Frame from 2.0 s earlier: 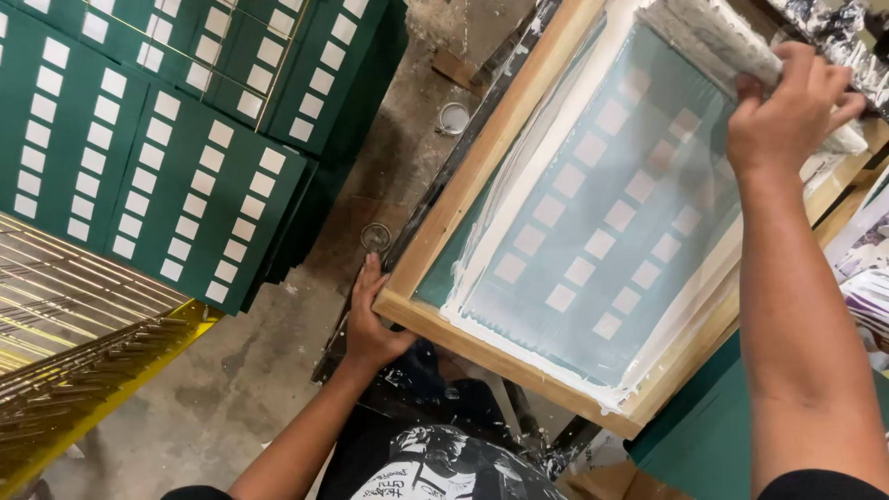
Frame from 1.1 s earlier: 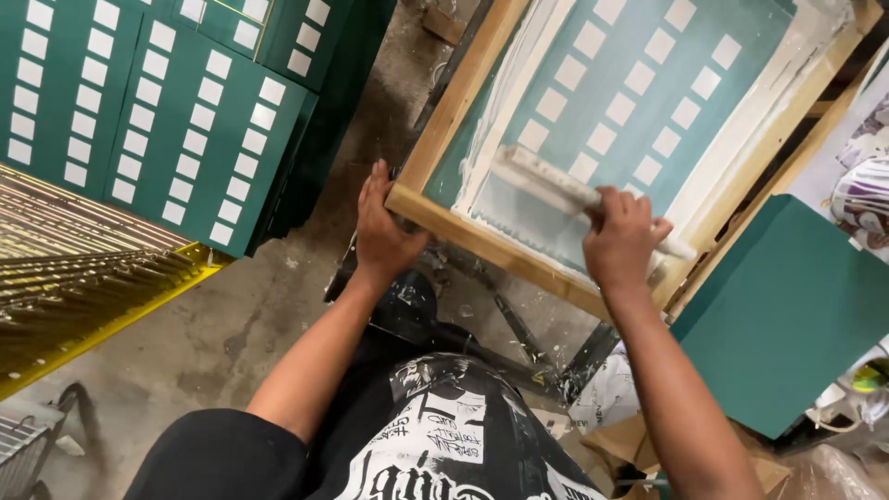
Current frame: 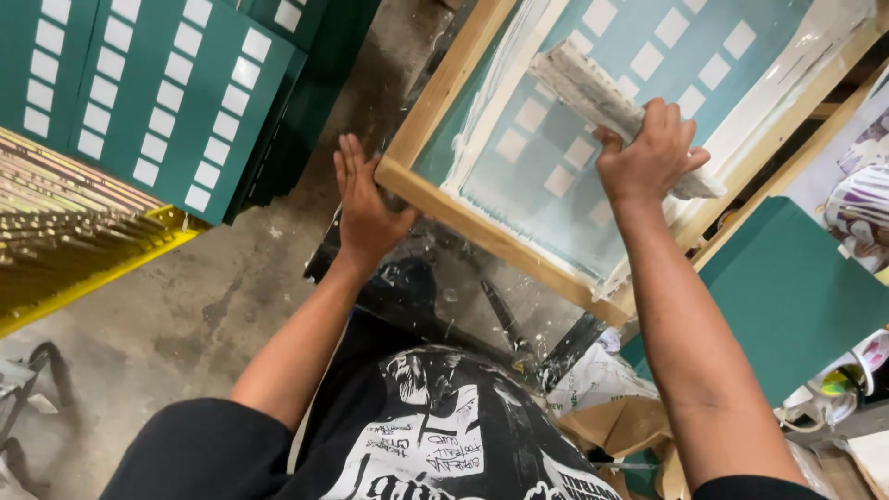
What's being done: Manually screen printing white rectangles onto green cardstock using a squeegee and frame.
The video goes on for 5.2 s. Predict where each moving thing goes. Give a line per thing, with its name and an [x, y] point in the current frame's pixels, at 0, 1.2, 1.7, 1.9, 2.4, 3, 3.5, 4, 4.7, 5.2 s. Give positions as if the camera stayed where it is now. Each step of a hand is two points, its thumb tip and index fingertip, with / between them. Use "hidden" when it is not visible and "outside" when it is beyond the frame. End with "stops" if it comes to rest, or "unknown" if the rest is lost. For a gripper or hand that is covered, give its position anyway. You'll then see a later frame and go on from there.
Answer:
ink-covered squeegee: [622, 119] outside hidden hidden hidden hidden hidden hidden hidden hidden
wooden screen printing frame: [632, 90] [618, 99] outside [826, 83] [826, 83] [826, 83] [826, 83] [826, 83] [826, 83] [723, 60]
green cardstock sheet: [785, 299] [785, 299] [785, 299] [785, 299] [705, 315] [540, 182] [444, 150] [421, 97] [433, 55] [446, 63]
left hand: [417, 202]/[375, 156] [421, 183]/[359, 113] outside [650, 182]/[633, 121] [612, 297]/[601, 264] [429, 158]/[427, 140] [453, 119]/[453, 71] [525, 191]/[554, 144] [509, 183]/[589, 106] unknown
right hand: [604, 136]/[640, 117] outside [723, 441]/[736, 438] [636, 484]/[647, 485] [481, 437]/[486, 435] [492, 395]/[501, 383] [445, 410]/[452, 408] [421, 431]/[424, 430] [448, 464]/[451, 458] [576, 434]/[587, 431]

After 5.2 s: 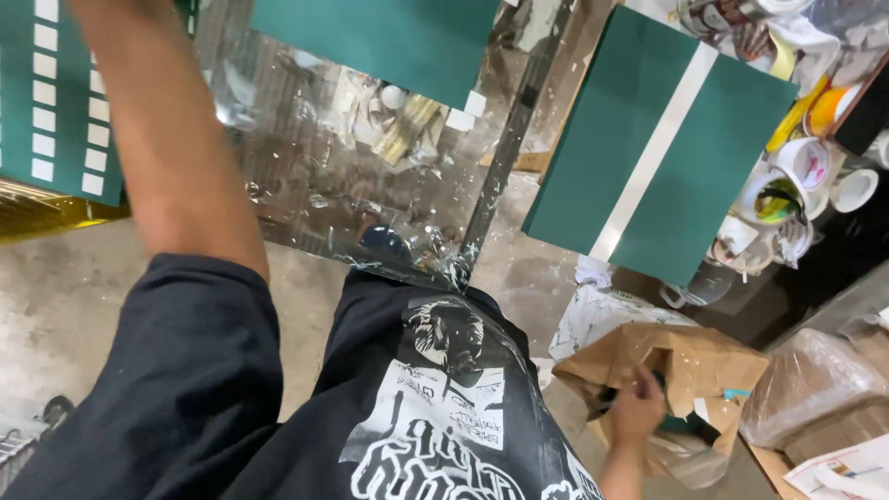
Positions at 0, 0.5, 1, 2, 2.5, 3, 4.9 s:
ink-covered squeegee: hidden hidden outside outside [476, 83] outside hidden
right hand: [627, 372]/[639, 367] outside outside outside [483, 100]/[494, 77] [511, 22]/outside outside

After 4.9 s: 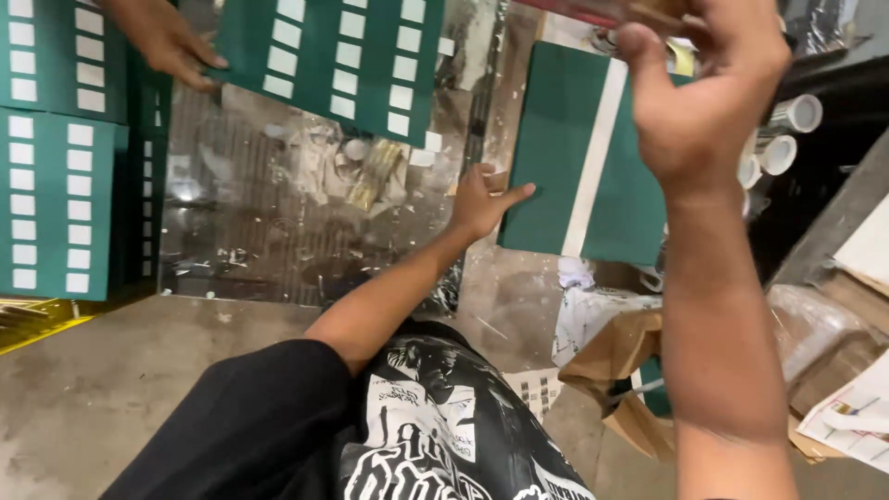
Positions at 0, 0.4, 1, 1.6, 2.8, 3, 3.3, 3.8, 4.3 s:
wooden screen printing frame: [653, 14] hidden hidden hidden [345, 84] [345, 84] [345, 84] [565, 2] outside
green cardstock sheet: [590, 153] [569, 168] [610, 176] [505, 134] [282, 164] [280, 155] [283, 140] [277, 63] hidden
white paper band: [594, 157] [594, 157] [601, 168] [764, 108] [678, 209] stops
left hand: [526, 188]/[488, 162] [515, 217]/[491, 210] [524, 223]/[511, 223] [394, 166]/[388, 161] [408, 190]/[412, 148] [405, 187]/[408, 140] [404, 189]/[400, 122] [56, 1]/outside [159, 48]/outside
right hand: [630, 34]/[656, 2] [599, 36]/[618, 50] [573, 242]/[606, 238] [722, 182]/[756, 178] [533, 393]/[543, 391] [534, 397]/[543, 399] [528, 396]/[537, 395] [578, 307]/[590, 303] outside

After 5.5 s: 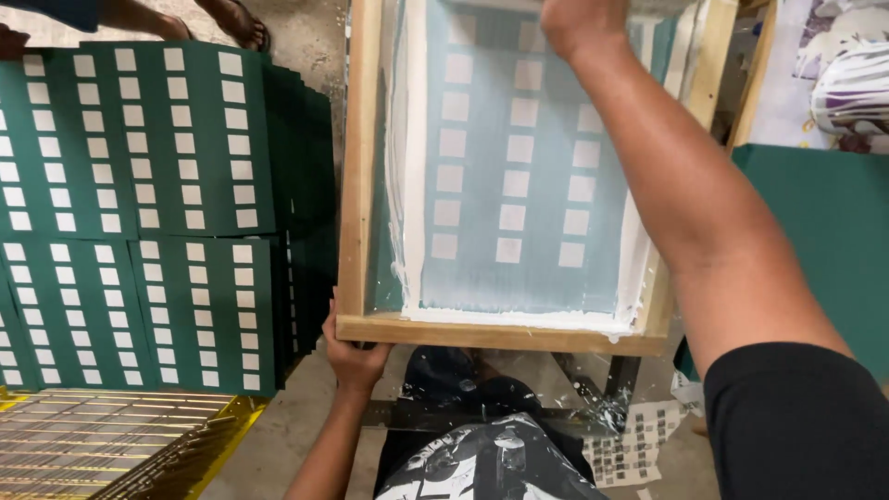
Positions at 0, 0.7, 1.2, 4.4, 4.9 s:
ink-covered squeegee: hidden [546, 304] [561, 238] hidden hidden
wooden screen printing frame: [521, 146] [542, 208] [555, 174] hidden hidden
green cardstock sheet: [827, 243] [827, 243] [827, 243] [452, 220] [439, 206]
left hand: [399, 334]/[342, 305] [423, 317]/[358, 288] [420, 319]/[369, 297] [560, 294]/[589, 241] [525, 210]/[563, 227]

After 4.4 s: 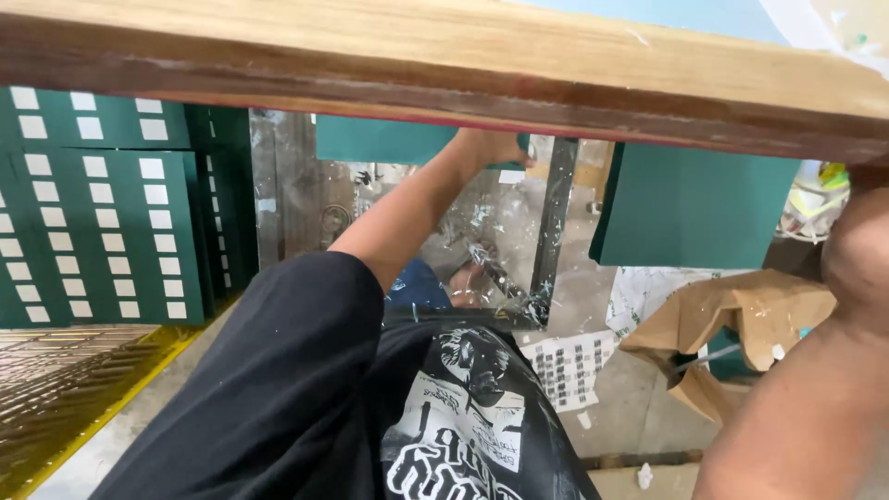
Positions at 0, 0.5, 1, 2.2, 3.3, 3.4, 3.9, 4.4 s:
ink-covered squeegee: hidden hidden hidden outside [487, 107] [487, 114] [485, 142] outside
wooden screen printing frame: hidden hidden [568, 59] outside outside outside [468, 34] outside
green cardstock sheet: [403, 142] [392, 125] [380, 106] hidden hidden hidden hidden hidden
left hand: [505, 164]/[526, 100] [462, 84]/[505, 106] [491, 165]/[499, 73] [348, 184]/[283, 145] [351, 197]/[291, 172] [352, 198]/[290, 172] [361, 195]/[283, 175] [357, 193]/[300, 171]

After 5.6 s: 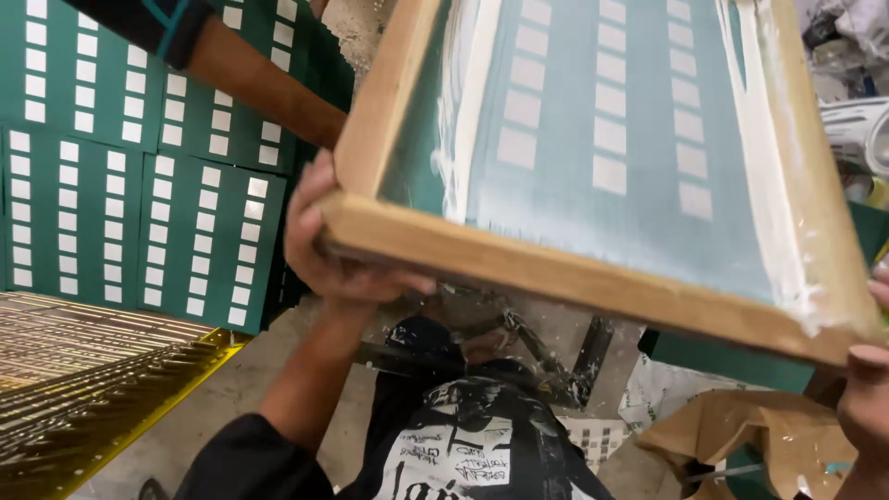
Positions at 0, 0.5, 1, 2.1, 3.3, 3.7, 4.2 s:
wooden screen printing frame: [604, 139] [792, 302] hidden hidden [552, 180] [571, 97] [567, 68]
green cardstock sheet: [736, 361] [736, 361] [814, 345] [420, 191] hidden hidden hidden
left hand: [432, 297]/[313, 211] [645, 300]/[618, 270] [645, 299]/[631, 293] [531, 223]/[541, 179] [307, 261]/[224, 153] [434, 252]/[363, 205] [447, 250]/[390, 217]

